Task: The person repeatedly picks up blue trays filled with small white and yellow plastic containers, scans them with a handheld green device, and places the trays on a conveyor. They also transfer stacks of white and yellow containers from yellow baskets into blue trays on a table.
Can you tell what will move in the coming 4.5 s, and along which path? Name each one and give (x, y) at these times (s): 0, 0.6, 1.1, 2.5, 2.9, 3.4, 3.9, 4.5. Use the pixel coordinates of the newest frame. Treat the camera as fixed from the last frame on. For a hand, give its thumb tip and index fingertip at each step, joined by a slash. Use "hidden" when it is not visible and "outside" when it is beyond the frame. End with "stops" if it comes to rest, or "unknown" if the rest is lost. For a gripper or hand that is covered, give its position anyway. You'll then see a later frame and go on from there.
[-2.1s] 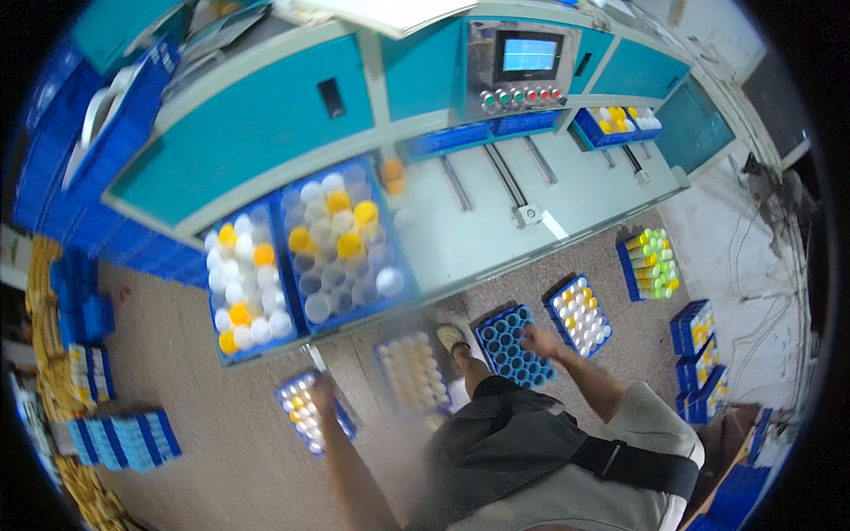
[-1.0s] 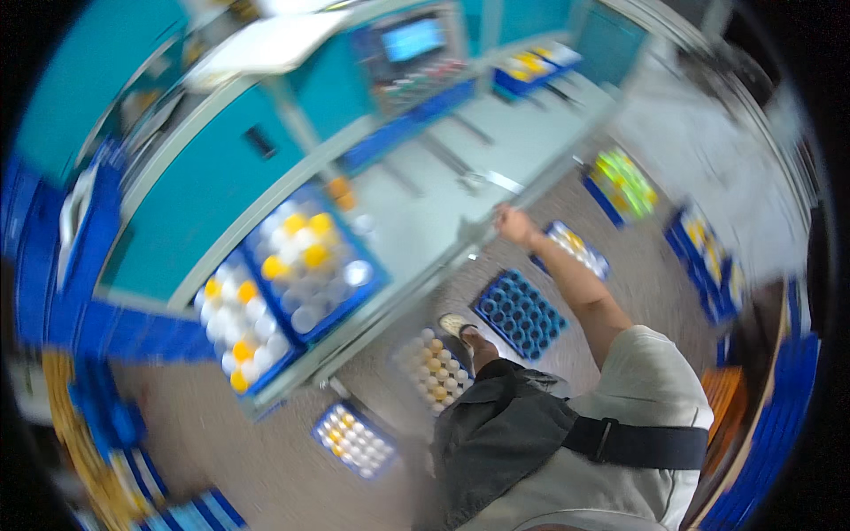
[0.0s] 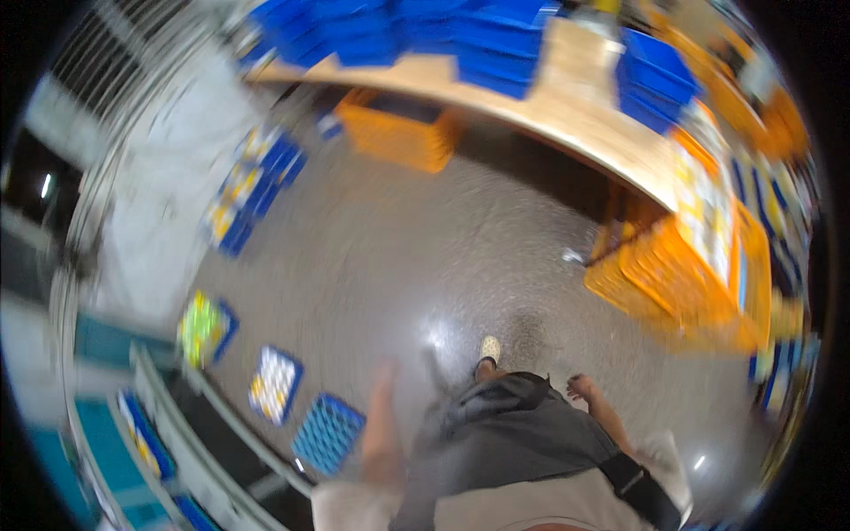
blue plastic tray: (505, 20) (505, 20) (531, 27) (630, 167) (653, 147) (641, 160) stops
blue plastic tray: hidden hidden (517, 64) (587, 106) stops
short stack of translucent cups: hidden hidden hidden (713, 168) (713, 168) (713, 170) (657, 126) (647, 119)
translucent cup: hidden hidden hidden hidden hidden (658, 147) (673, 136) (673, 136)
left hand: (398, 365)/(396, 363) (470, 205)/(467, 208) (487, 64)/(482, 42) (610, 139)/(599, 127) (657, 129)/(647, 112) (660, 156)/(652, 141) (652, 114)/(655, 130) (635, 108)/(646, 128)
right hand: (567, 382)/(567, 383) (567, 31)/(571, 39) (581, 53)/(581, 59) (679, 180)/(686, 183) (676, 143)/(683, 144) (708, 182)/(719, 182) (672, 136)/(660, 135) (648, 121)/(636, 121)

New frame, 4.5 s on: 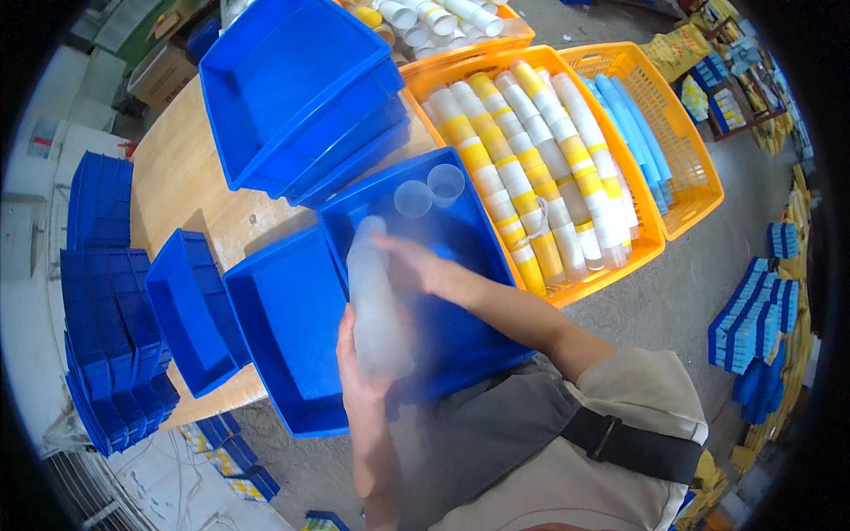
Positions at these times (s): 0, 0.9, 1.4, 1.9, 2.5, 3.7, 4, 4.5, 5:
short stack of translucent cups: (376, 299) (411, 298) (394, 316) hidden hidden hidden hidden hidden hidden
long stack of white and yellow cups: (564, 139) (564, 139) (564, 139) (565, 149) (567, 150) (397, 431) (388, 442) (395, 461) (400, 460)
yellow cup: hidden hidden hidden hidden hidden (419, 280) (437, 264) stops
left hand: (342, 308)/(390, 298) (383, 299)/(425, 295) (366, 321)/(404, 312) (348, 263)/(387, 263) (443, 167)/(445, 160) (381, 348)/(430, 345) (363, 360)/(412, 356) (377, 387)/(423, 377) (394, 378)/(434, 378)
right hand: (380, 245)/(363, 263) (421, 259)/(400, 274) (397, 237)/(377, 257) (587, 235)/(607, 215) (590, 266)/(614, 242) (439, 278)/(409, 290) (416, 305)/(391, 321) (427, 311)/(405, 322) (442, 325)/(422, 319)

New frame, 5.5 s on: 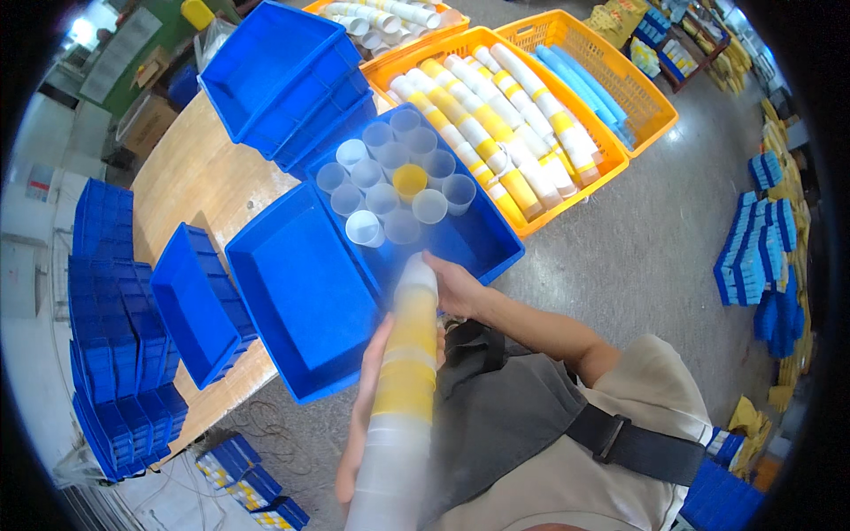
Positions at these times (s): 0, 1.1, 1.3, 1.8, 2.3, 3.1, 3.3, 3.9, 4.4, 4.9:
long stack of white and yellow cups: (402, 392) (452, 397) (442, 408) (431, 424) (441, 418) (407, 408) (386, 433) (391, 422) (340, 378) (269, 312)
yellow cup: hidden hidden (427, 296) (425, 254) stops
yellow cup: hidden hidden hidden hidden (456, 280) (503, 246) stops
yellow cup: hidden hidden hidden hidden hidden (418, 309) (467, 237) (456, 262) (447, 281) (447, 281)
left hand: (391, 316)/(427, 317) (423, 323)/(460, 313) (407, 337)/(443, 330) (405, 360)/(435, 360) (428, 365)/(450, 362) (402, 372)/(417, 358) (370, 400)/(402, 380) (393, 407)/(396, 373) (308, 377)/(342, 354) (243, 297)/(277, 286)
right hand: (423, 253)/(408, 269) (447, 261)/(427, 277) (434, 282)/(419, 301) (405, 304)/(399, 320) (469, 326)/(448, 304) (430, 339)/(407, 332) (449, 270)/(447, 225) (420, 312)/(394, 290) (383, 314)/(369, 275) (297, 225)/(287, 249)

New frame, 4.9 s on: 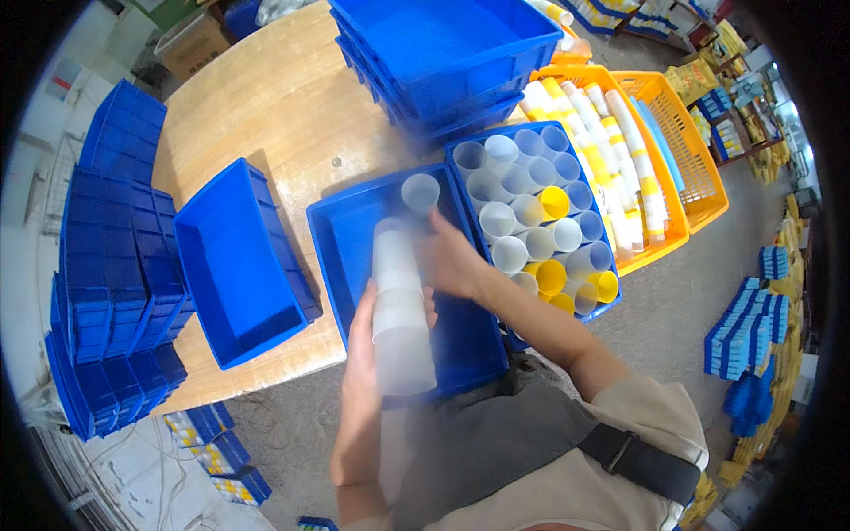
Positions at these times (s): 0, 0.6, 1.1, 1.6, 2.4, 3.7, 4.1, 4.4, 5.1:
long stack of white and yellow cups: (401, 308) (359, 310) (363, 325) (387, 302) (370, 301) hidden hidden hidden hidden
left hand: (368, 283)/(412, 278) (330, 294)/(372, 293) (345, 325)/(380, 327) (369, 302)/(397, 302) (359, 316)/(392, 315) (501, 276)/(501, 279) (470, 287)/(448, 292) (469, 300)/(453, 302) (461, 322)/(443, 323)
right hand: (429, 207)/(400, 229) (378, 232)/(355, 257) (385, 254)/(413, 227) (408, 247)/(398, 260) (381, 257)/(368, 278) (609, 204)/(621, 194) (604, 183)/(618, 165) (594, 171)/(601, 143) (578, 131)/(598, 114)

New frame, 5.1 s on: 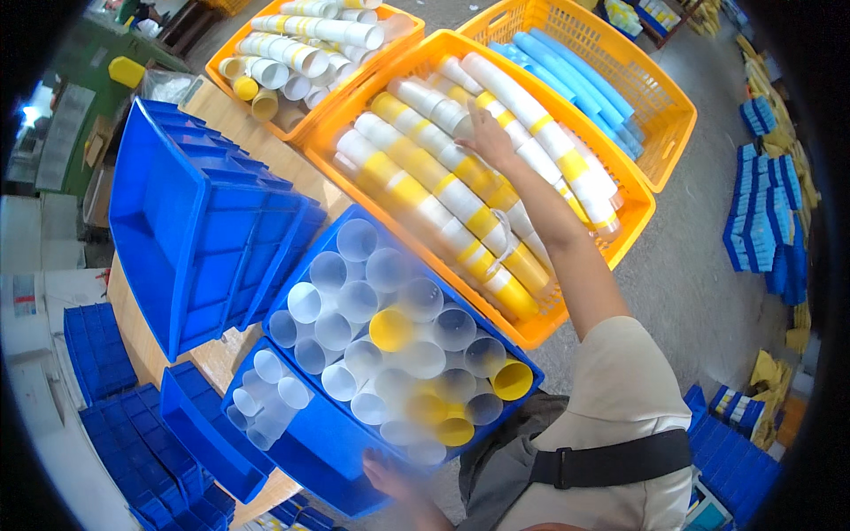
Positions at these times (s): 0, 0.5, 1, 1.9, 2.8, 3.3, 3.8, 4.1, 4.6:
stack of white translucent cups: (436, 109) (421, 101) (345, 486) (324, 526) (333, 522) (323, 530) (332, 520) (329, 508) hidden
left hand: (372, 460)/(368, 450) (362, 448)/(355, 438) (310, 479)/(332, 456) (308, 518)/(337, 509) (324, 523)/(347, 509) outside/(341, 518) (327, 523)/(316, 517) (328, 516)/(315, 504) (326, 471)/(315, 458)
right hand: (454, 141)/(471, 101) (444, 139)/(451, 102) (355, 486)/(339, 445) (309, 474)/(311, 481) (323, 507)/(331, 507) (312, 465)/(313, 474) (350, 451)/(344, 444) (333, 489)/(332, 479) (356, 465)/(352, 453)

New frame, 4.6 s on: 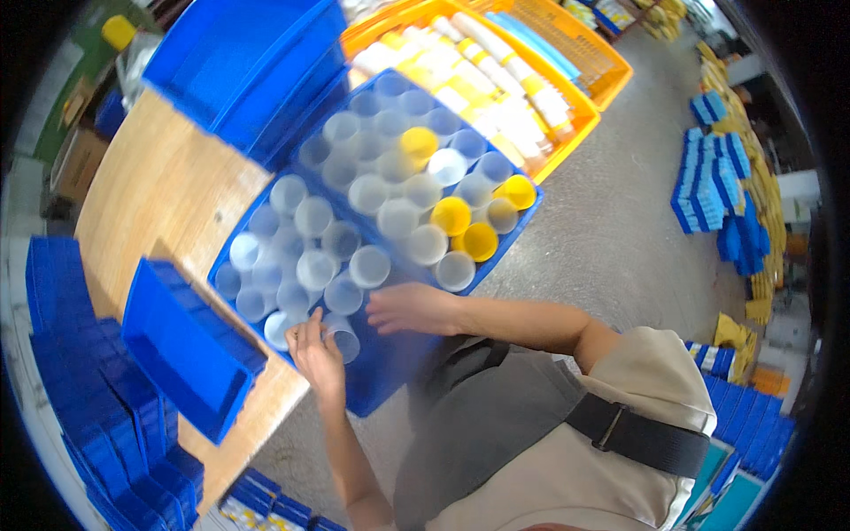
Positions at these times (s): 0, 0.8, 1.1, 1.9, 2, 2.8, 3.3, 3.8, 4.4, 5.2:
short white cup stack with yellow end: hidden (490, 94) (465, 182) (340, 451) (341, 438) (375, 329) (373, 314) (377, 318) (382, 324) (382, 324)
white cup stack with two yellow bands: hidden hidden hidden hidden hidden hidden (481, 56) (454, 50) (438, 383) (426, 473)
left hand: (330, 336)/(319, 311) (434, 201)/(413, 185) (434, 218)/(433, 208) (342, 485)/(357, 492) (341, 471)/(357, 480) (364, 332)/(351, 339) (360, 301)/(344, 298) (398, 278)/(387, 282) (402, 409)/(426, 365) (413, 487)/(421, 457)
right hand: (380, 285)/(365, 296) (502, 117)/(500, 91) (494, 162)/(460, 123) (344, 349)/(341, 364) (341, 356)/(341, 375) (415, 288)/(402, 313) (506, 108)/(512, 97) (482, 83)/(487, 67) (440, 281)/(404, 259) (389, 425)/(369, 408)

